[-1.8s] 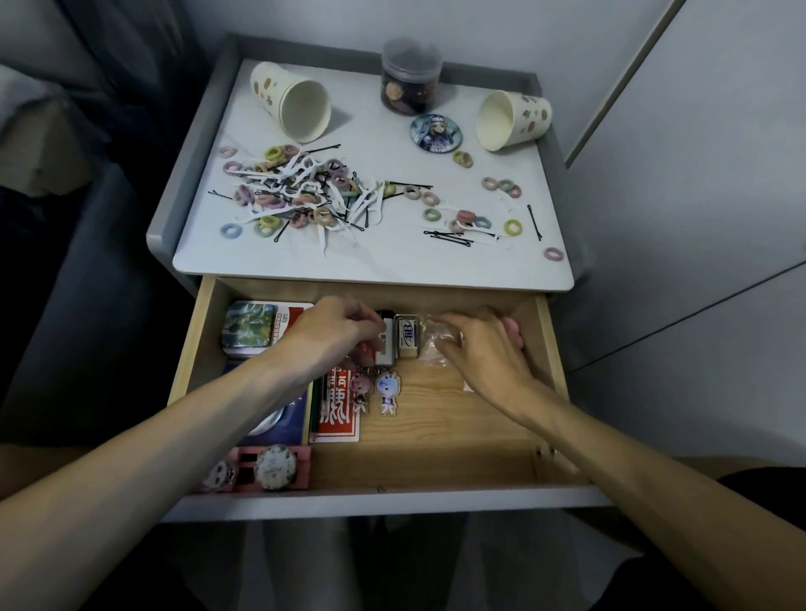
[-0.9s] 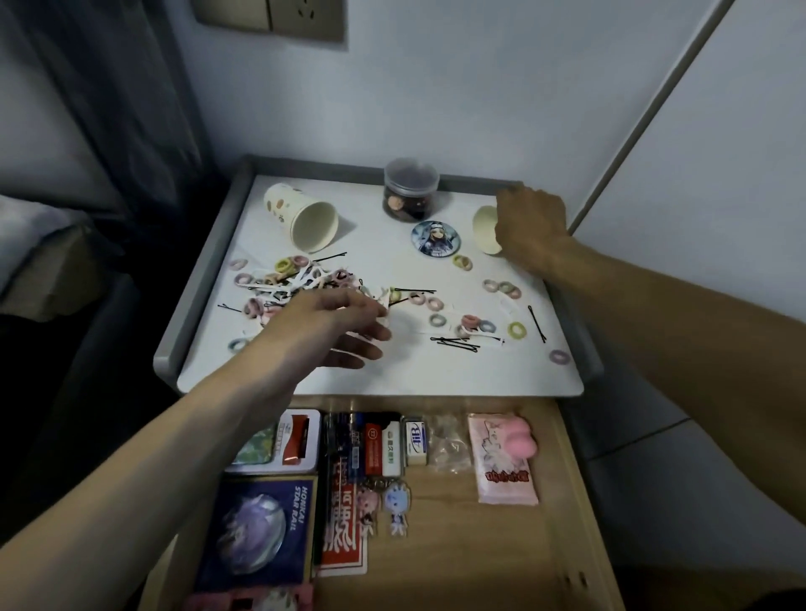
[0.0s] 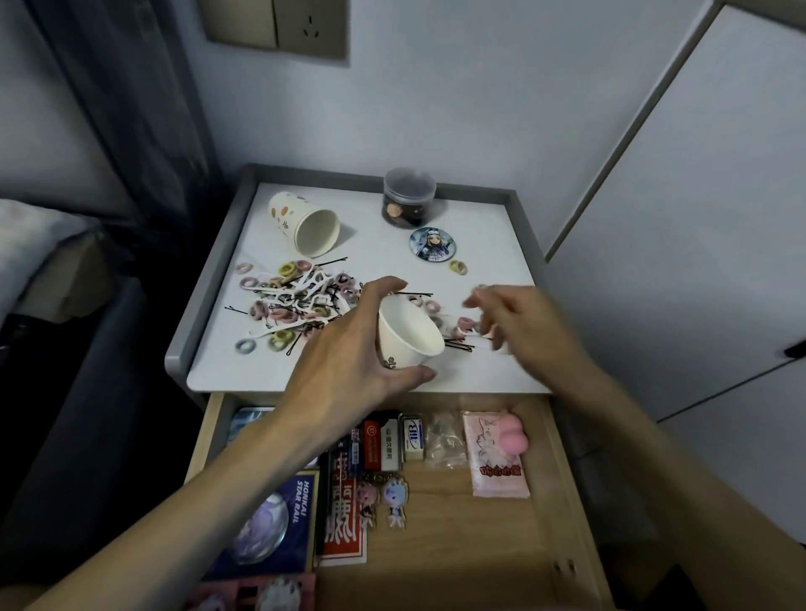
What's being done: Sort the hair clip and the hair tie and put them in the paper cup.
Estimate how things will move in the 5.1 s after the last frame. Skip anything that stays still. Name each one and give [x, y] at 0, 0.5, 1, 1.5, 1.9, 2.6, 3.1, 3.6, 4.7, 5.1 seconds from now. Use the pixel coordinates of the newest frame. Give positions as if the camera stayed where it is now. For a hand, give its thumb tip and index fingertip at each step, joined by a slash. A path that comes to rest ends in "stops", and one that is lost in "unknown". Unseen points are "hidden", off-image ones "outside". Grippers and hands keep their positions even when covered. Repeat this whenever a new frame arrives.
single paper cup: [407, 334] [428, 397] [418, 397] [415, 395] [411, 395] [403, 375] [402, 373] [403, 375] [398, 375] [390, 365]
bunch of black bobby pins: [458, 345] [458, 345] [458, 345] [440, 344] [431, 347] [407, 382] [407, 381] [408, 382] [403, 383] [396, 373]
pair of black bobby pins: hidden hidden hidden hidden hidden [444, 338] [444, 338] [444, 338] [436, 337] [427, 344]
left hand: [439, 382]/[408, 286] [451, 445]/[434, 352] [444, 444]/[424, 353] [442, 441]/[421, 351] [441, 439]/[416, 348] [430, 412]/[397, 324] [429, 409]/[395, 323] [431, 410]/[397, 326] [426, 412]/[392, 329] [419, 400]/[384, 320]
right hand: [484, 298]/[482, 311] [536, 314]/[535, 315] [458, 339]/[462, 343] [448, 347]/[447, 340] [450, 343]/[449, 344] [476, 325]/[479, 318] [475, 312]/[481, 313] [479, 331]/[482, 328] [442, 338]/[444, 332] [438, 337]/[441, 338]

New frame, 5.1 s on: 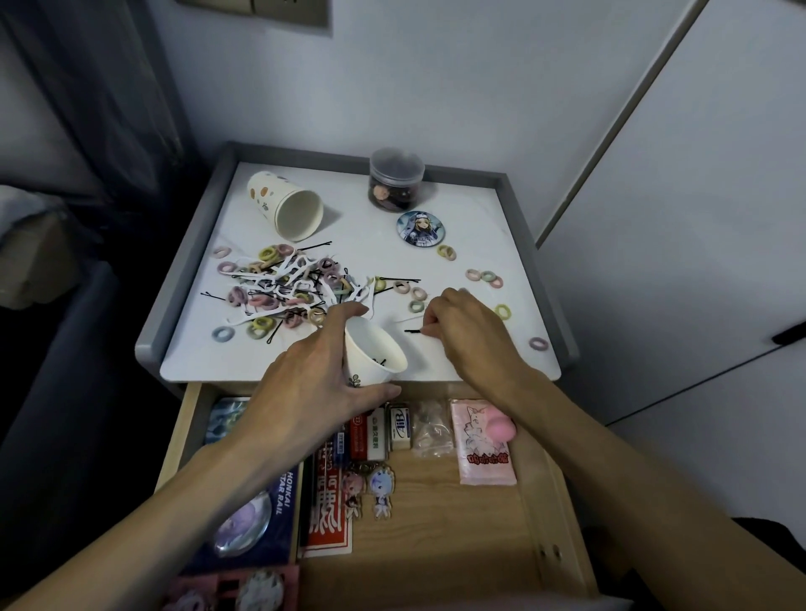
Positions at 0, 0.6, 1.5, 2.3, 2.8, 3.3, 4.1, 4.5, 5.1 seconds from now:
single paper cup: [373, 353] [349, 323] [328, 321] [330, 316] [297, 303] [255, 285] [246, 280] [252, 282] [245, 278]
bunch of black bobby pins: [380, 362] [359, 332] [338, 328] hidden hidden hidden hidden hidden hidden
pair of black bobby pins: [413, 331] [375, 269] [376, 284] [301, 309] hidden hidden hidden hidden hidden
yellow-green hair tie: [379, 283] [379, 283] [379, 283] hidden hidden [391, 269] hidden hidden hidden
small bundle of black bobby pins: hidden hidden hidden hidden hidden hidden [353, 316] [352, 317] [373, 265]
left hand: [404, 389]/[368, 306] [381, 356]/[343, 273] [359, 353]/[320, 271] [363, 348]/[316, 260] [340, 329]/[281, 244] [302, 303]/[239, 237] [298, 300]/[231, 238] stops
right hand: [426, 324]/[428, 325] [391, 276]/[391, 276] [398, 293]/[398, 290] [341, 310]/[332, 307] [339, 285]/[335, 292] [389, 268]/[395, 259] [360, 315]/[357, 309] [356, 314]/[352, 309] [384, 266]/[387, 272]

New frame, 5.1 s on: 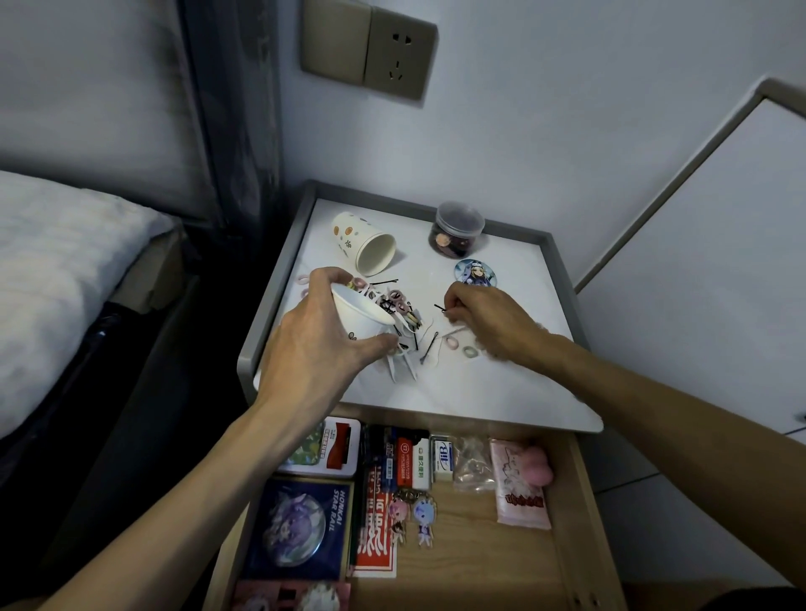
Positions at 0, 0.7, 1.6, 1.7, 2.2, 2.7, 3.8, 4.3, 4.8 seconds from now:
single paper cup: [361, 314] [364, 315] [369, 323] [371, 326] [374, 328] [380, 334] [350, 309] [357, 313] [360, 316]
small bundle of black bobby pins: [441, 307] [421, 346] [467, 346] [465, 347] [466, 350] [481, 307] hidden hidden hidden
left hand: [405, 336]/[353, 277] [406, 338]/[357, 280] [410, 341]/[360, 284] [411, 342]/[363, 287] [415, 345]/[366, 287] [417, 352]/[372, 287] [394, 330]/[340, 265] [400, 334]/[349, 270] [403, 337]/[353, 274]
right hand: [450, 309]/[453, 315] [426, 350]/[421, 349] [473, 350]/[472, 346] [472, 348]/[471, 344] [477, 358]/[474, 349] [484, 303]/[477, 306] [401, 317]/[398, 301] [450, 301]/[448, 304] [467, 323]/[467, 300]

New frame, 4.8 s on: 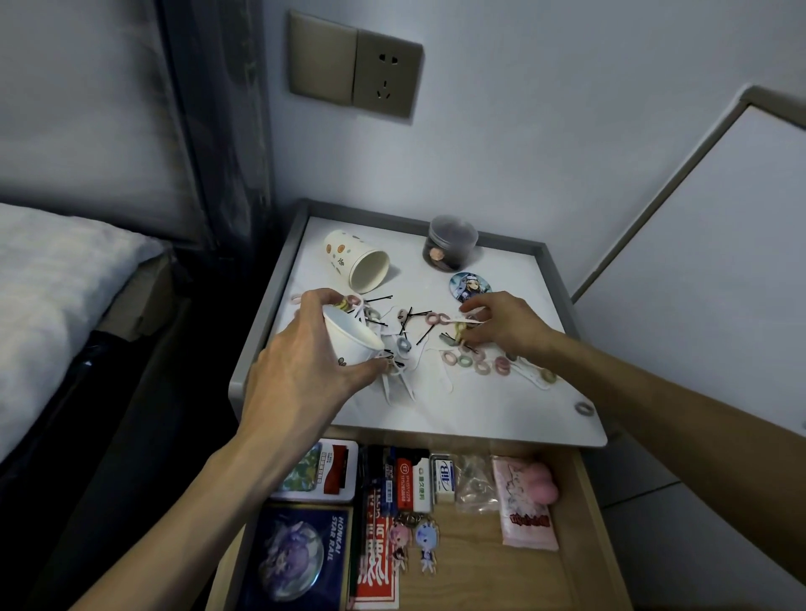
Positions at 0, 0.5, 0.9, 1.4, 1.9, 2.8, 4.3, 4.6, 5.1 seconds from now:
small bundle of black bobby pins: hidden hidden hidden hidden hidden [423, 315] [435, 298] [425, 295] [414, 299]
right hand: [464, 338]/[463, 314] [470, 330]/[466, 330] [462, 323]/[462, 328] [476, 296]/[474, 295] [425, 338]/[413, 326] [437, 319]/[439, 326] [448, 302]/[426, 284] [431, 312]/[415, 286] [417, 313]/[403, 306]

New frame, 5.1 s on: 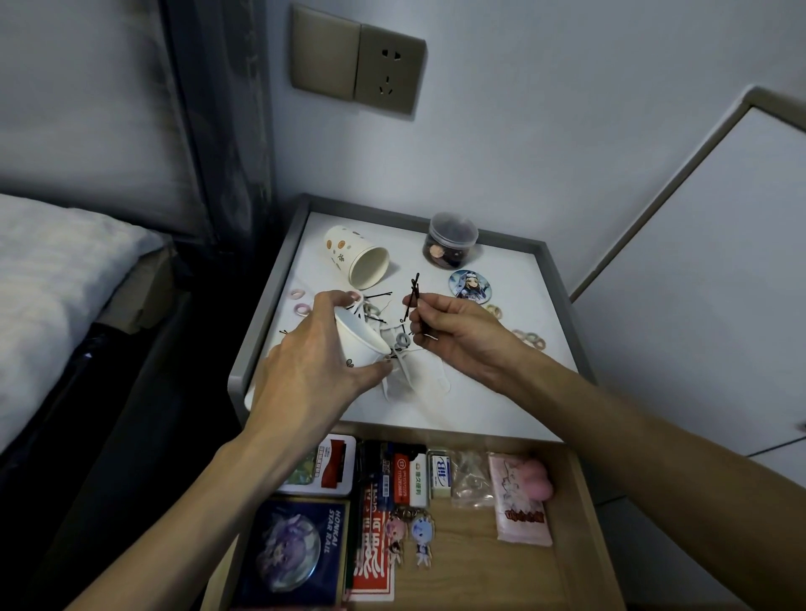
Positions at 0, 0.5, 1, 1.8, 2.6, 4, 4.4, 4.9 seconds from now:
single paper cup: [360, 339] [361, 339] [361, 341] [318, 309] [326, 314] [318, 319] [267, 287] [274, 287]
small bundle of black bobby pins: [413, 296] [421, 291] [379, 321] hidden hidden hidden hidden hidden
white floss pick: hidden hidden hidden hidden hidden hidden [354, 306] [406, 308]
left hand: [398, 358]/[352, 292] [397, 359]/[352, 295] [399, 359]/[351, 295] [362, 335]/[306, 269] [369, 338]/[315, 271] [363, 340]/[308, 272] [316, 305]/[252, 244] [318, 306]/[257, 248]
right hand: [416, 311]/[403, 303] [420, 292]/[404, 279] [391, 325]/[387, 330] [425, 327]/[421, 327] [409, 334]/[414, 336] [327, 310]/[321, 308] [342, 321]/[346, 292] [398, 295]/[398, 296]

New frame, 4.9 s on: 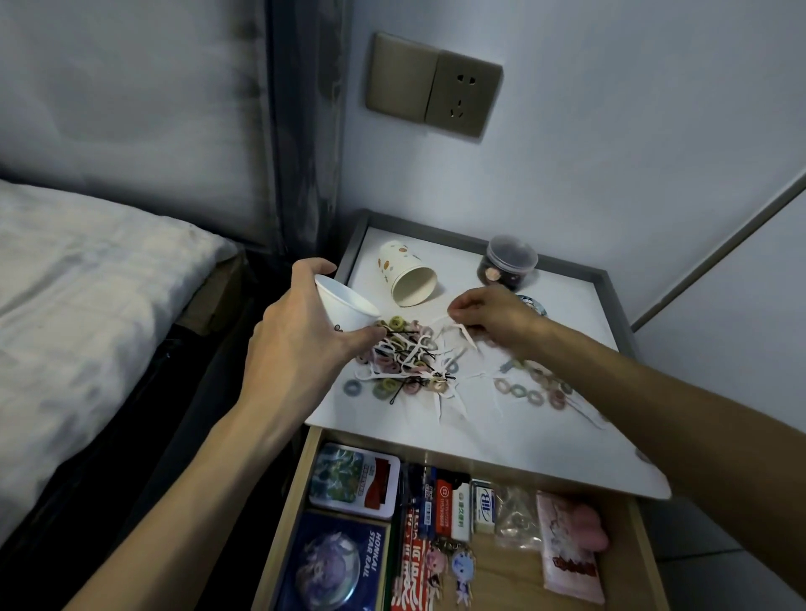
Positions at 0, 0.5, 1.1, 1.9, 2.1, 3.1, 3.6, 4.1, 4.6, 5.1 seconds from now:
single paper cup: [345, 305] [350, 308] [352, 308] [353, 307] [353, 305] [366, 313] [367, 313] [368, 315] [369, 323] [314, 288]
black bobby pin: hidden hidden [444, 338] [444, 338] [444, 338] [444, 338] [440, 336] [465, 284] hidden hidden
left hand: [387, 327]/[332, 265] [391, 329]/[337, 265] [398, 326]/[339, 266] [396, 326]/[341, 264] [398, 326]/[341, 264] [409, 335]/[356, 270] [409, 336]/[356, 270] [410, 336]/[356, 272] [410, 345]/[362, 273] [360, 310]/[298, 245]
right hand: [455, 317]/[454, 318] [426, 347]/[427, 332] [476, 324]/[467, 308] [440, 321]/[443, 317] [437, 319]/[439, 310] [449, 312]/[447, 307] [444, 334]/[444, 331] [469, 289]/[463, 289] [374, 315]/[356, 304] [400, 330]/[401, 327]

